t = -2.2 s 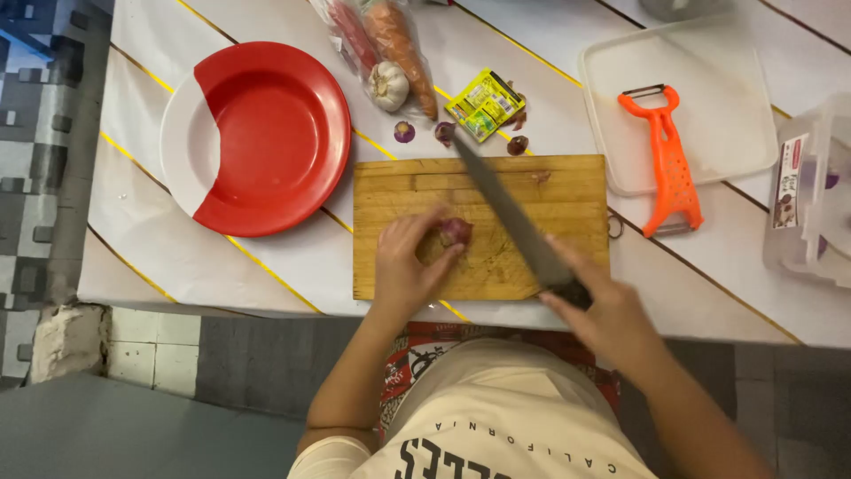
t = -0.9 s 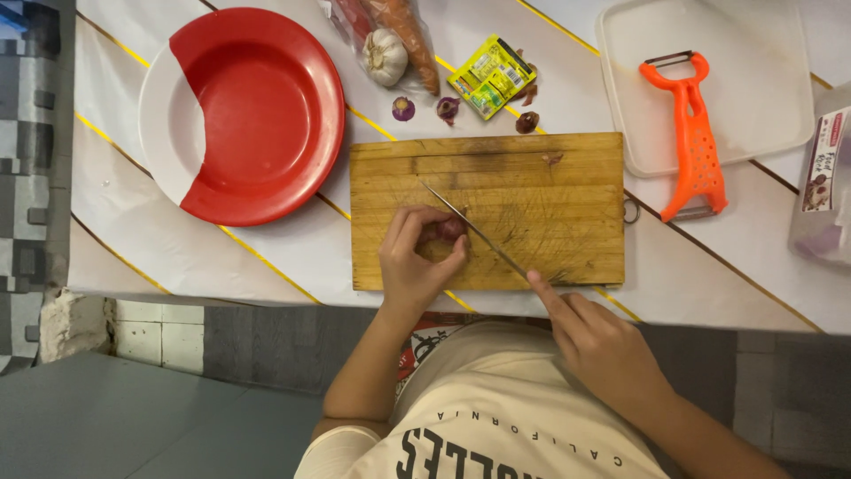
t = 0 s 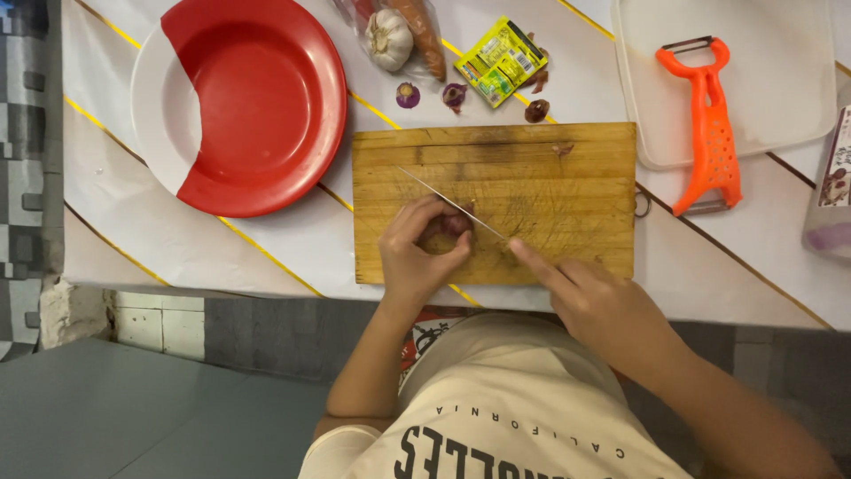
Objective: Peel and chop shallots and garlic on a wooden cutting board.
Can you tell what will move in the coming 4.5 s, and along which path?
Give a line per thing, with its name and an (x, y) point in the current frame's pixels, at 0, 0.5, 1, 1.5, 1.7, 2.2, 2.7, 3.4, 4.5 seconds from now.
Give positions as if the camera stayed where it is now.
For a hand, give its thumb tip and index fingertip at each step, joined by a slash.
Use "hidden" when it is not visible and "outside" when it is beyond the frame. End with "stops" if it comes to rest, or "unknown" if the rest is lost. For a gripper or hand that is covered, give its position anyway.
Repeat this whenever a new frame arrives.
large knife with black handle: (489, 230) (506, 204) (552, 147) stops
purple shallot: (455, 224) (449, 216) (490, 234) (488, 220) (474, 228) (468, 237) (489, 246) (497, 246) (494, 251)
thin strip of shallot skin: hidden hidden hidden (518, 219) (531, 172) (574, 98) stops
left hand: (472, 232)/(455, 212) (454, 232)/(436, 209) (496, 258)/(469, 226) (499, 234)/(481, 199) (485, 244)/(471, 205) (454, 237)/(458, 205) (499, 261)/(480, 219) (502, 262)/(486, 221) (503, 268)/(485, 229)
right hand: (558, 284)/(516, 247) (560, 239)/(515, 201) (507, 245)/(508, 207) (516, 223)/(518, 214) (543, 164)/(545, 162) (508, 203)/(499, 176) (498, 264)/(492, 233) (509, 261)/(505, 234) (507, 270)/(502, 243)

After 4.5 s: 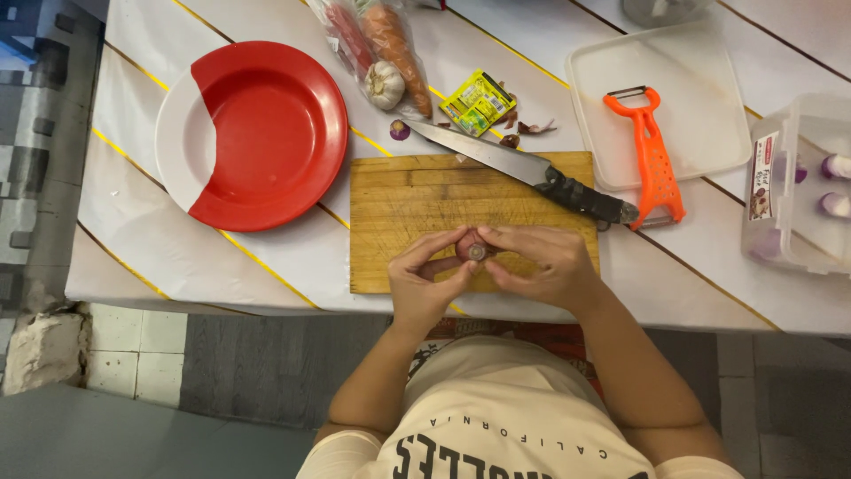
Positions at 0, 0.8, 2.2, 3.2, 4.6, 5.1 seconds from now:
purple shallot: (473, 246) (481, 252) (481, 225) (483, 221) (472, 224) (481, 247)
left hand: (482, 265)/(465, 230) (489, 270)/(472, 234) (484, 233)/(474, 204) (480, 226)/(480, 195) (460, 226)/(474, 196) (491, 260)/(484, 217)
right hand: (484, 261)/(479, 235) (491, 250)/(487, 239) (498, 219)/(491, 213) (489, 231)/(482, 207) (471, 233)/(467, 209) (492, 248)/(486, 247)

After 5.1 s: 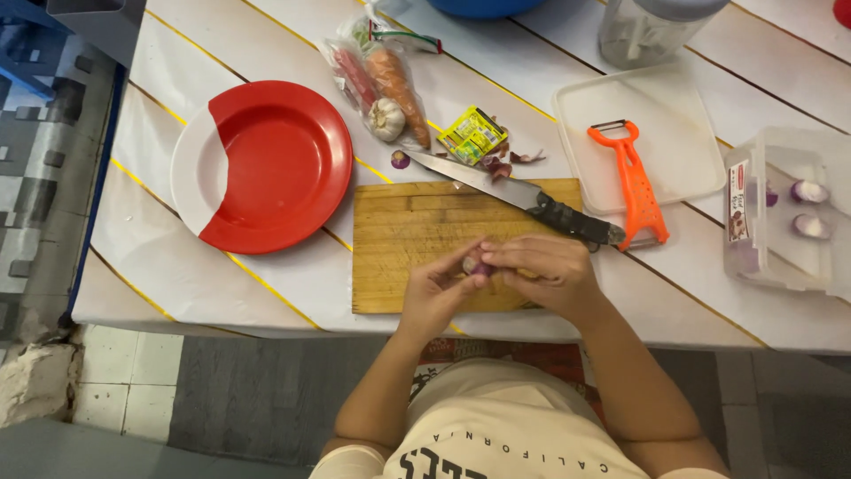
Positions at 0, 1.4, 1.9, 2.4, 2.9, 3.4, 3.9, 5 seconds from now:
large knife with black handle: (515, 194) (515, 194) (515, 194) (515, 194) (513, 191) (541, 236) (529, 249) (532, 274)
purple shallot: (477, 265) (471, 265) (458, 257) (452, 260) (457, 243) (457, 246) (461, 246) (473, 243)
left hand: (487, 278)/(480, 238) (486, 287)/(469, 242) (477, 274)/(454, 238) (473, 276)/(451, 244) (461, 254)/(461, 220) (463, 257)/(455, 230) (466, 258)/(470, 240) (468, 253)/(468, 236)
right hand: (488, 263)/(482, 262) (497, 245)/(498, 237) (473, 251)/(480, 242) (503, 162)/(508, 162) (524, 225)/(529, 193) (561, 288)/(555, 280) (558, 299)/(556, 265) (567, 321)/(553, 275)

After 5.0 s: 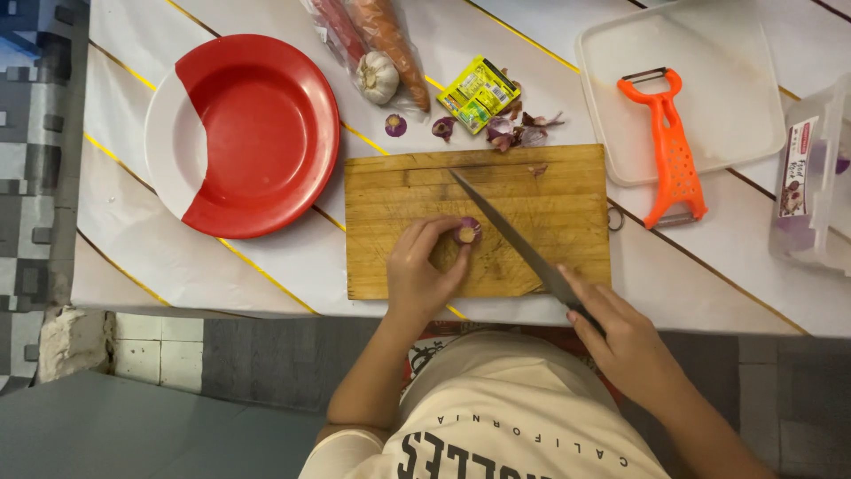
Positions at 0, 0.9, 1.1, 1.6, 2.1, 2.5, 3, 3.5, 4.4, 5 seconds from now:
large knife with black handle: (536, 263) (540, 260) (544, 259) (542, 253) (527, 270) (535, 269) (535, 272) (532, 277) (509, 257) (501, 240)
left hand: (463, 243)/(462, 225) (465, 265)/(447, 239) (464, 254)/(449, 230) (466, 243)/(459, 216) (474, 246)/(471, 228) (486, 240)/(478, 226) (484, 238)/(481, 224) (485, 236)/(476, 227) (476, 237)/(468, 232) (482, 252)/(475, 231)
right hand: (574, 317)/(560, 266) (573, 322)/(569, 268) (576, 321)/(572, 271) (573, 318)/(572, 270) (556, 326)/(548, 276) (563, 325)/(557, 277) (566, 333)/(563, 282) (570, 345)/(564, 293) (559, 314)/(532, 269) (554, 287)/(519, 245)

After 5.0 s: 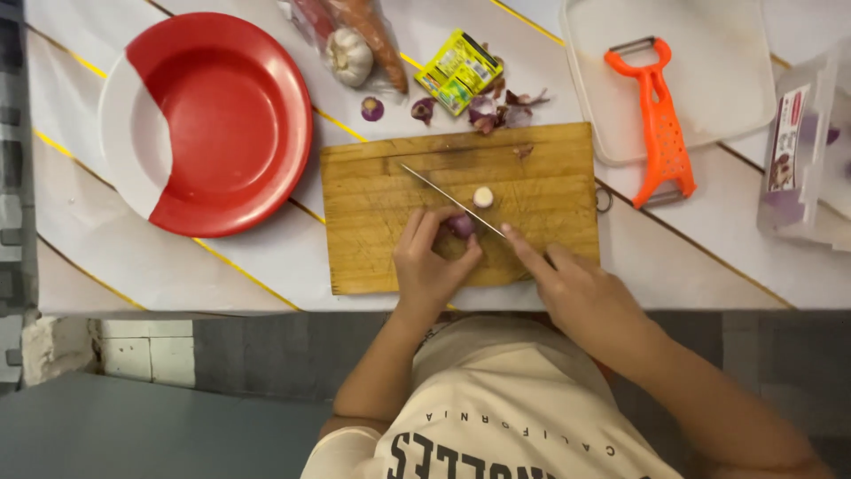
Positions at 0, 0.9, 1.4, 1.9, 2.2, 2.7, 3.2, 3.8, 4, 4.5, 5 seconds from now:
large knife with black handle: (489, 228) (501, 166) stops
purple shallot: (460, 225) (460, 226) (464, 228) (461, 234) (454, 225) (452, 240) (458, 237) (449, 250) (459, 263) (465, 282) (465, 277)
left hand: (471, 239)/(462, 218) (459, 243)/(456, 200) (462, 244)/(456, 203) (467, 250)/(454, 209) (454, 245)/(441, 210) (436, 230)/(450, 213) (458, 256)/(457, 213) (468, 260)/(444, 215) (479, 281)/(455, 236) (485, 307)/(471, 260) (482, 299)/(466, 255)
right hand: (545, 273)/(509, 231) (469, 242)/(470, 219) (475, 248)/(476, 248) (473, 253)/(472, 250) (479, 259)/(475, 250) (456, 262)/(457, 238) (478, 232)/(467, 227) (463, 271)/(462, 252) (474, 271)/(466, 268) (483, 292)/(483, 292) (482, 280)/(480, 283)

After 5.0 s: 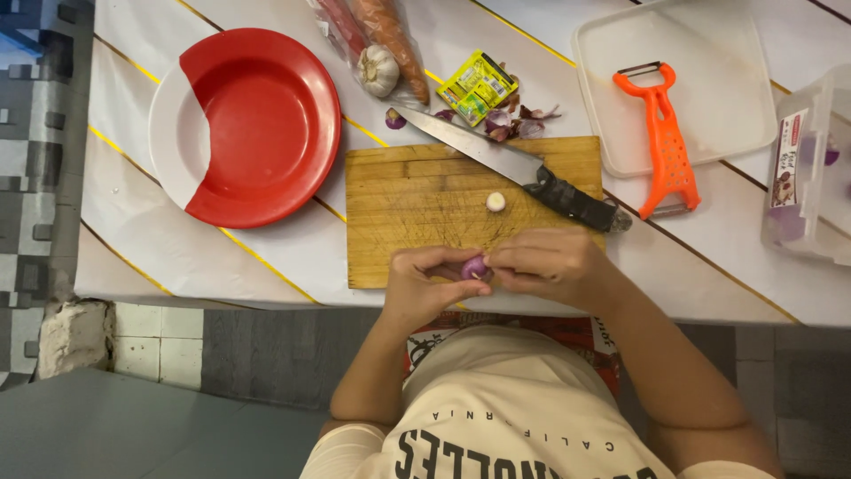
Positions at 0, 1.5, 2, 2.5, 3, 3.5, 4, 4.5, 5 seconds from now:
purple shallot: (475, 269) (480, 250) (478, 251) (478, 248) (475, 238) (483, 240) (484, 246) (482, 237) (473, 236)
left hand: (490, 292)/(476, 250) (489, 267)/(479, 228) (489, 271)/(478, 231) (488, 267)/(476, 227) (479, 254)/(467, 211) (487, 258)/(477, 220) (488, 264)/(482, 225) (472, 244)/(482, 215) (464, 245)/(467, 215)
right hand: (490, 268)/(489, 271) (494, 252)/(488, 241) (493, 253)/(491, 251) (494, 245)/(492, 245) (491, 248)/(488, 222) (495, 233)/(491, 227) (498, 249)/(499, 236) (504, 226)/(508, 222) (491, 227)/(481, 227)

